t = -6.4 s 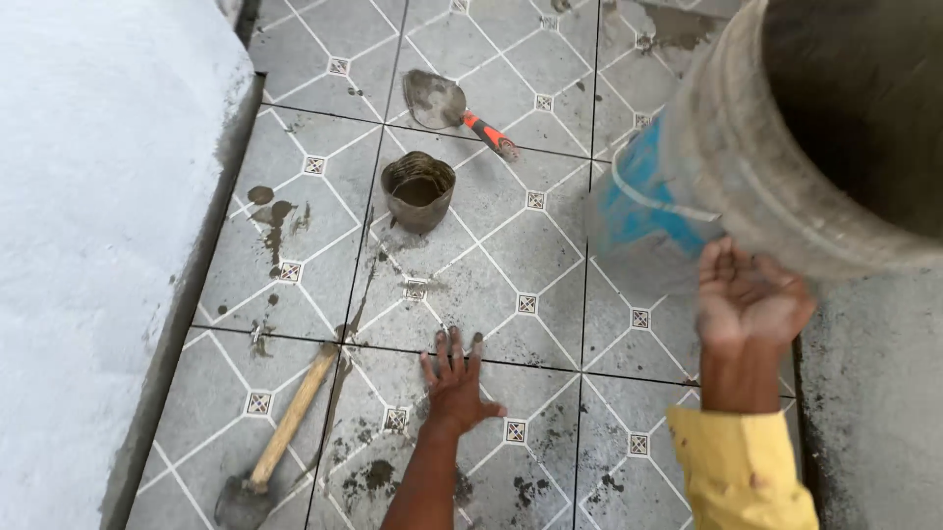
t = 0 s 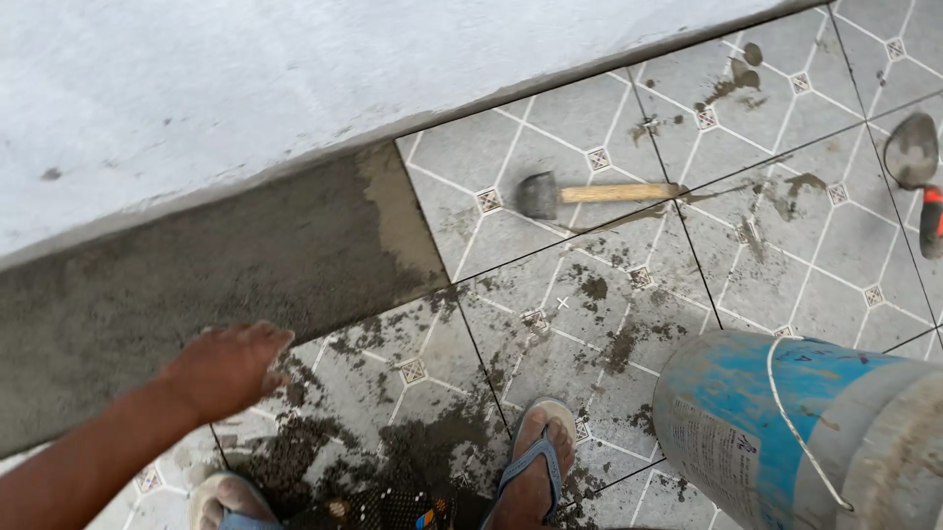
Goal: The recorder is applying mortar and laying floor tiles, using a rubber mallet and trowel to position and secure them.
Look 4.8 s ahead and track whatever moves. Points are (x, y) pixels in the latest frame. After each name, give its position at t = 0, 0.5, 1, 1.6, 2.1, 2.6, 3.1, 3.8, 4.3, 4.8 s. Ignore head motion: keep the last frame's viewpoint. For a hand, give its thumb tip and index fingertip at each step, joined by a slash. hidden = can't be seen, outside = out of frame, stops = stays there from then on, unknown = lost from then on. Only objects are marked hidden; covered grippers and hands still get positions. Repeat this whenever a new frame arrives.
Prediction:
mortar-coated plastic mug: hidden hidden hidden (377, 348) (200, 387) (362, 345) (361, 344) (587, 294) (726, 270) (734, 288)
left hand: (289, 384)/(286, 337) (267, 430)/(259, 389) (381, 470)/(377, 439) (379, 463)/(377, 433) (383, 467)/(379, 443) (388, 463)/(388, 440) (394, 471)/(390, 447) (415, 459)/(412, 440) (311, 431)/(299, 413) outside

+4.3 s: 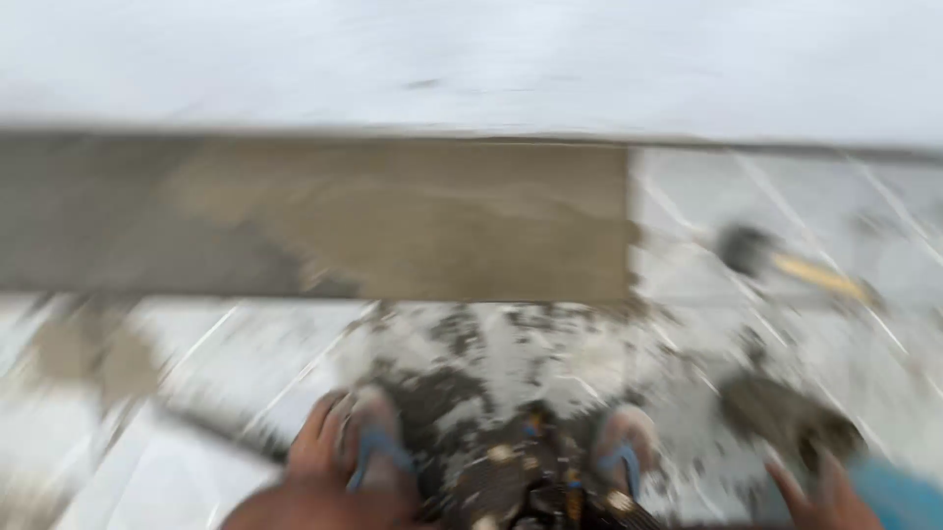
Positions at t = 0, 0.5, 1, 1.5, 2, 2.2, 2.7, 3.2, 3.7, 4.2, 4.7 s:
mortar-coated plastic mug: (785, 420) (787, 433) (788, 447) (789, 461) stops
grey patterned floor tile: (169, 483) (169, 483) outside (151, 494) (316, 331) (426, 302) (455, 257) (459, 265) (464, 251) stops
left hand: (353, 423)/(350, 402) outside outside unknown

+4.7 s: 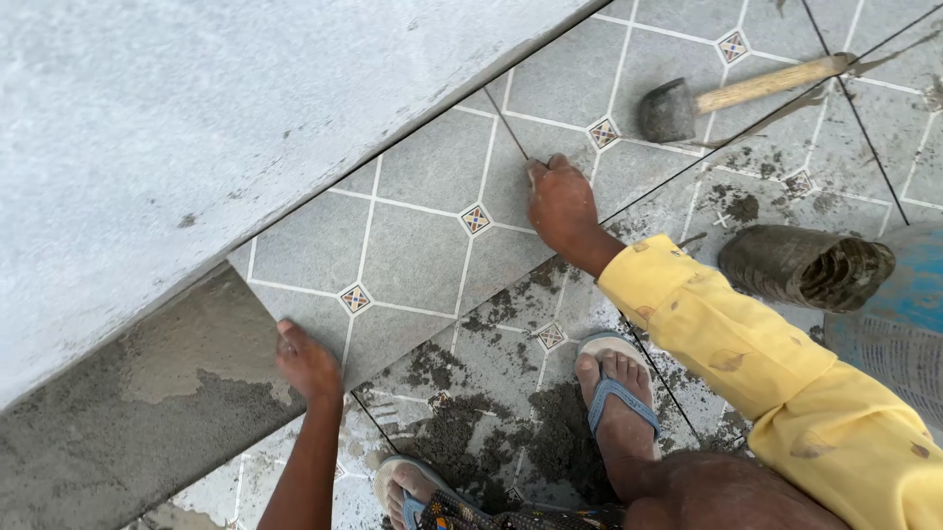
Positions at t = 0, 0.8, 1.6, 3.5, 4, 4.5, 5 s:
grey patterned floor tile: (401, 247) (400, 224) (395, 224) hidden (402, 313) (379, 317) (380, 268)
left hand: (279, 324)/(309, 346) (321, 317)/(285, 335) (321, 321)/(292, 343) unknown
right hand: (536, 190)/(534, 164) (511, 189)/(523, 152) (508, 183)/(516, 146) (849, 46)/outside (817, 20)/(812, 16) (875, 13)/(860, 5) (581, 123)/(570, 125)

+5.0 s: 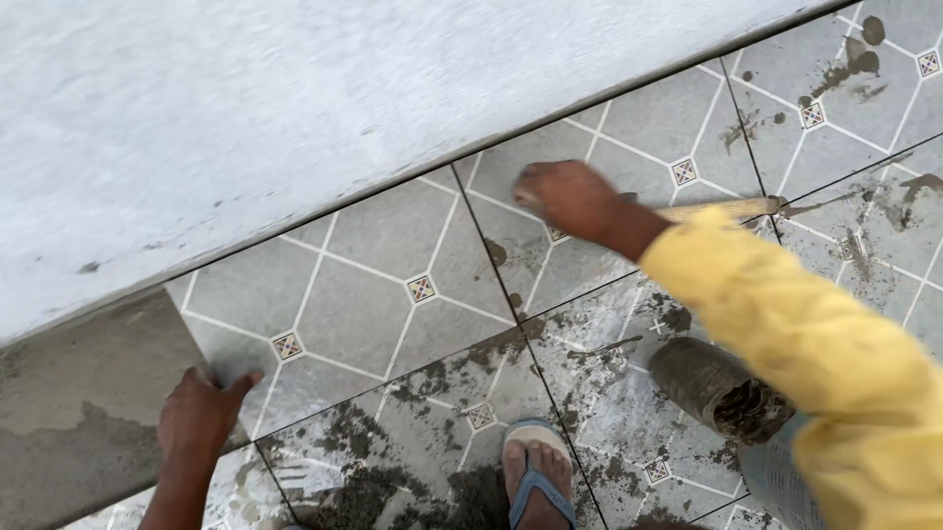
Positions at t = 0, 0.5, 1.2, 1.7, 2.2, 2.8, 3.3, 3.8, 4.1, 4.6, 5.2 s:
mortar-coated plastic mug: (719, 390) (719, 390) (719, 390) (719, 390) (719, 390) (719, 390) (719, 390) (717, 355) (721, 358) (738, 348) (738, 348)
grey patterned floor tile: (346, 305) (349, 314) (371, 277) stops
small white cross tile spacer: hidden (450, 185) (472, 180) stops
left hand: (262, 379)/(209, 391) (266, 393)/(216, 402) (293, 382)/(241, 382) (427, 354)/(404, 314) (422, 346)/(401, 320) (424, 345)/(407, 315) (431, 342)/(417, 311) (432, 348)/(414, 316) (435, 345)/(420, 315) (429, 342)/(414, 311) (437, 339)/(426, 305)
right hand: (540, 200)/(532, 200) (474, 209)/(459, 197) (565, 240)/(558, 212) (743, 225)/(747, 212) (875, 240)/(883, 237) (928, 274)/(928, 272) outside (779, 361)/(783, 356) (775, 367)/(781, 363) (687, 331)/(687, 317) (658, 299)/(664, 289)

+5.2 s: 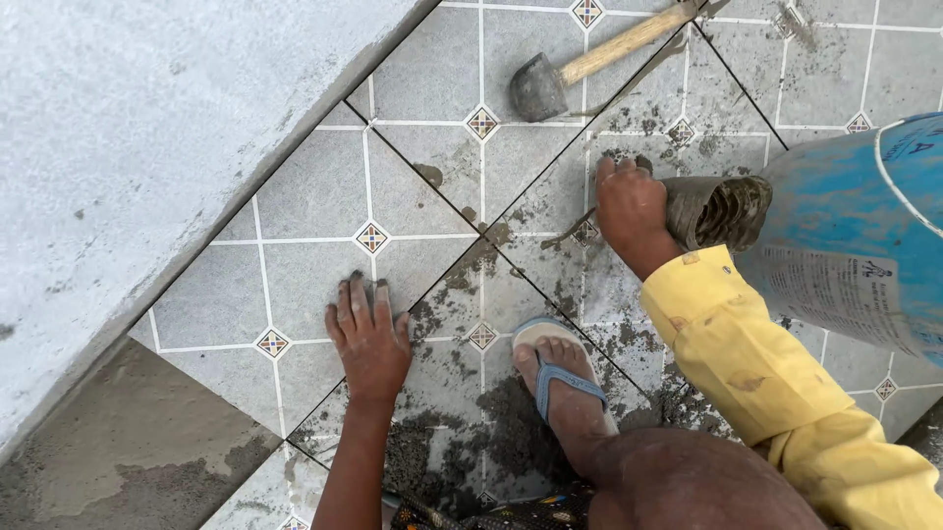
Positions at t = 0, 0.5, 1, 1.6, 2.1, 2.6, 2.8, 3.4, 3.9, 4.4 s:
rubber mallet with wooden handle: (592, 62) (592, 62) (592, 62) (592, 62) (592, 62) (592, 62) (592, 62) (450, 147) (365, 249) (358, 243)
small white cross tile spacer: hidden (511, 223) (482, 233) (469, 239) (462, 243) (475, 235) (471, 227) hidden hidden hidden
left hand: (403, 314)/(378, 284) (408, 314)/(385, 284) (402, 315)/(380, 286) (401, 315)/(380, 288) (381, 328)/(388, 289) (390, 322)/(386, 294) (345, 333)/(310, 303) (376, 329)/(308, 284) (357, 321)/(294, 273) (324, 333)/(292, 276)
right hand: (612, 190)/(615, 178) (522, 221)/(523, 216) (487, 231)/(488, 225) (486, 241)/(488, 230) (479, 244)/(479, 235) (494, 231)/(492, 220) (607, 62)/(602, 43) (442, 156)/(467, 156) (417, 271)/(409, 226) (404, 256)/(402, 218)

